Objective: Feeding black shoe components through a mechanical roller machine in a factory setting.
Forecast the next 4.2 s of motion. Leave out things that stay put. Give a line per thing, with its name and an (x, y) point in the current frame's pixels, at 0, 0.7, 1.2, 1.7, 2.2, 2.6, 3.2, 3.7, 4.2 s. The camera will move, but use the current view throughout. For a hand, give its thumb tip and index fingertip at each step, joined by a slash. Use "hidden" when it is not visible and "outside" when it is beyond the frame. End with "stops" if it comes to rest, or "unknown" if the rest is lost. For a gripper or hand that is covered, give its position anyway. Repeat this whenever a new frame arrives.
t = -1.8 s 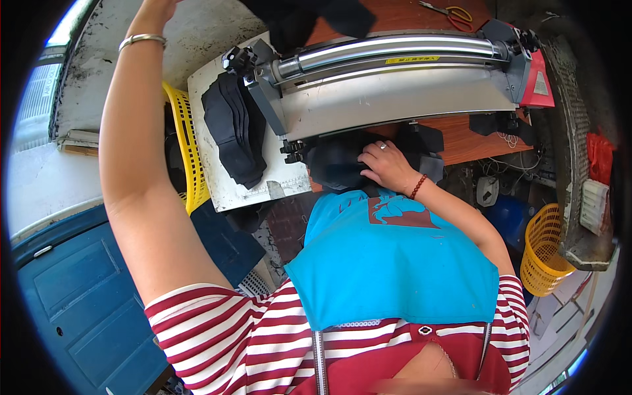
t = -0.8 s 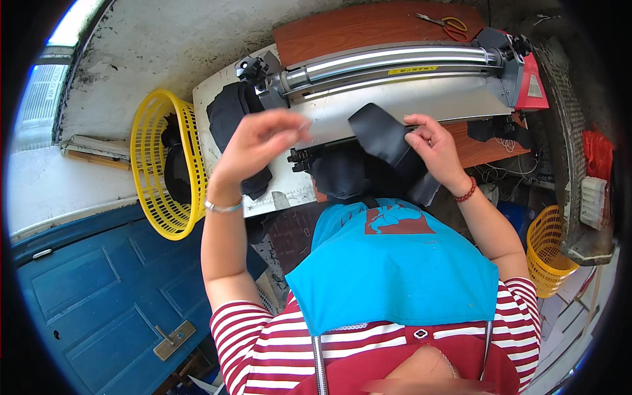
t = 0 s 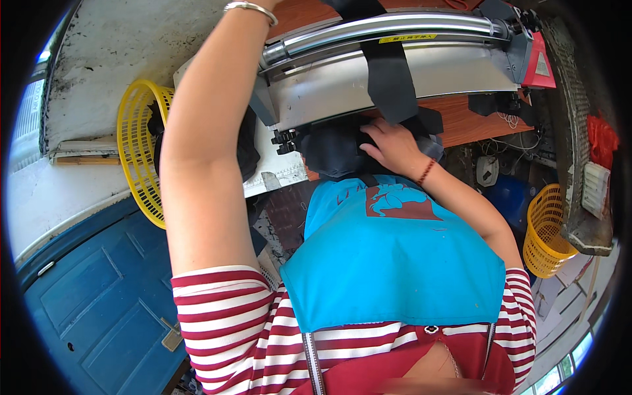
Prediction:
black shoe piece: (385, 61) outside hidden hidden hidden hidden hidden hidden hidden
black shoe piece: hidden (356, 152) (383, 94) (379, 58) (345, 1) hidden hidden hidden hidden
black shoe piece: hidden hidden hidden hidden hidden (374, 146) (388, 79) (383, 56) outside
left hand: outside outside (351, 17)/(329, 32) outside unknown
right hand: (365, 146)/(367, 135) (351, 153)/(351, 147) (381, 62)/(381, 59) (359, 147)/(359, 136) (357, 155)/(358, 149) (380, 136)/(379, 130) (407, 72)/(407, 62) (358, 160)/(355, 148) (402, 131)/(399, 110)

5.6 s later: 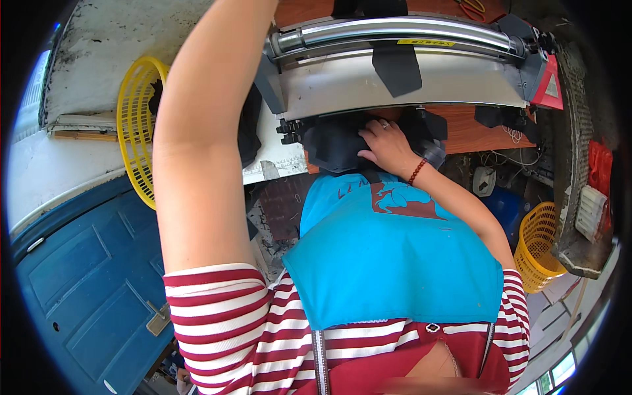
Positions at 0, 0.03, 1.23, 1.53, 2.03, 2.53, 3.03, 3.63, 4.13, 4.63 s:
black shoe piece: hidden hidden (381, 118) (392, 87) (397, 68) outside hidden hidden hidden hidden
black shoe piece: hidden hidden hidden hidden hidden hidden (364, 147) (401, 87) (395, 53) outside
left hand: outside outside (342, 4)/outside (351, 17)/(347, 24) outside outside outside (363, 15)/(341, 26) outside unknown
right hand: (362, 148)/(362, 137) (361, 150)/(360, 139) (400, 112)/(396, 104) (401, 71)/(400, 65) (377, 137)/(378, 125) (349, 134)/(350, 121) (357, 140)/(351, 135) (404, 67)/(404, 58) (385, 140)/(383, 132) (355, 147)/(359, 128)

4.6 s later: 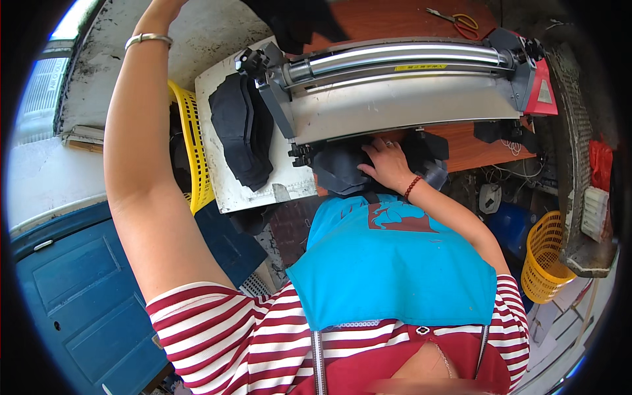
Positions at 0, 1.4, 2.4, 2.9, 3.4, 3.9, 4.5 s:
black shoe piece: (314, 16) (233, 110) stops
black shoe piece: hidden (386, 149) (396, 124) (400, 102) (394, 59) hidden hidden
black shoe piece: hidden hidden hidden hidden hidden (409, 144) (408, 126)
left hand: outside (368, 75)/(369, 52) (356, 39)/(342, 57) (350, 32)/(344, 38) outside (342, 5)/(339, 5) (364, 40)/(344, 57)
right hand: (362, 167)/(366, 149) (407, 152)/(405, 143) (411, 115)/(406, 108) (414, 102)/(414, 94) (365, 165)/(368, 156) (400, 109)/(401, 107) (420, 110)/(412, 103)

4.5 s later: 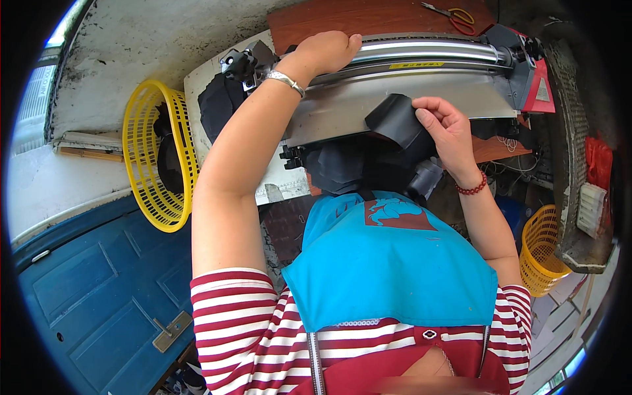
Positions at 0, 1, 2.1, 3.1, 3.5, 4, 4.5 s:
black shoe piece: (405, 128) (399, 93) hidden hidden hidden hidden hidden
black shoe piece: hidden hidden (390, 142) (391, 113) (393, 90) (369, 29) hidden
left hand: (360, 38)/(338, 55) outside/(333, 3) (338, 20)/(337, 18) (353, 43)/(336, 53) (334, 5)/(330, 8) outside (341, 13)/(364, 1)
right hand: (417, 112)/(409, 105) (385, 153)/(385, 144) (404, 133)/(400, 118) (393, 87)/(394, 81) (381, 148)/(384, 141) (353, 158)/(354, 149) (405, 131)/(405, 119)

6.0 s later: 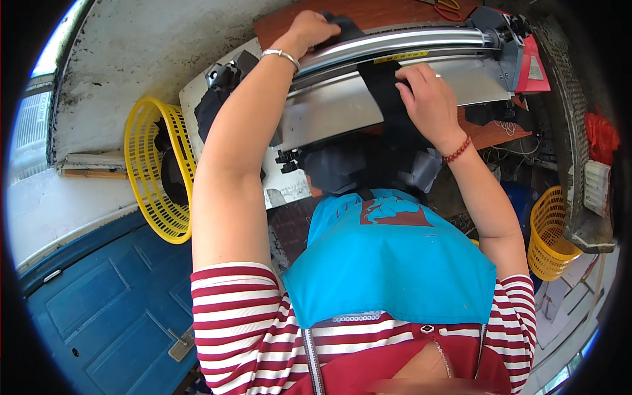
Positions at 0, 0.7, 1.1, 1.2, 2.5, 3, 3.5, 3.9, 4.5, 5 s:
black shoe piece: (387, 93) (354, 21) hidden hidden hidden hidden hidden hidden hidden hidden
black shoe piece: hidden (358, 162) (403, 132) (397, 121) (365, 26) hidden hidden hidden hidden hidden
black shoe piece: hidden hidden hidden hidden hidden (375, 111) (385, 85) (361, 27) hidden hidden
black shoe piece: hidden hidden hidden hidden hidden hidden hidden hidden (374, 108) (373, 73)
left hand: (337, 32)/(329, 35) outside (332, 41)/(329, 50) (337, 40)/(328, 50) outside (333, 41)/(331, 47) (319, 11)/(315, 14) outside (332, 38)/(337, 35) (321, 12)/outside
right hand: (395, 90)/(398, 84) (365, 153)/(365, 144) (413, 114)/(405, 103) (417, 112)/(409, 100) (345, 172)/(342, 163) (387, 101)/(383, 92) (385, 133)/(384, 123) (346, 166)/(347, 159) (386, 95)/(380, 91) (402, 106)/(401, 98)

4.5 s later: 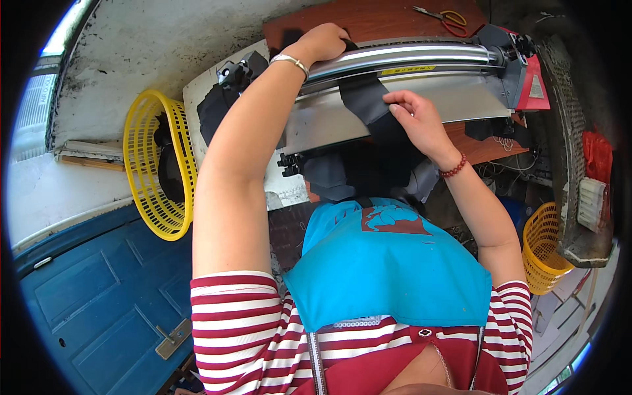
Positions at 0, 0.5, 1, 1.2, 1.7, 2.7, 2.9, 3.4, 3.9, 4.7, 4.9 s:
black shoe piece: (379, 118) (380, 83) (320, 1) (232, 9) (221, 129) stops
black shoe piece: hidden hidden hidden hidden hidden hidden hidden hidden (367, 174) (385, 143) (404, 136)
left hand: (341, 46)/(347, 43) (333, 19)/(323, 6) outside outside (215, 179)/(217, 162) (233, 153)/(230, 138) (230, 152)/(230, 140) (305, 129)/(315, 116) (364, 54)/(357, 47) (372, 45)/(354, 57) (368, 45)/(351, 58)
right hand: (391, 106)/(385, 102) (405, 118)/(405, 110) (370, 179)/(368, 170) (370, 182)/(367, 171) (371, 180)/(367, 171) (348, 169)/(352, 147) (346, 165)/(348, 147) (353, 164)/(350, 159) (379, 170)/(378, 164) (415, 152)/(410, 142) (422, 139)/(418, 130)

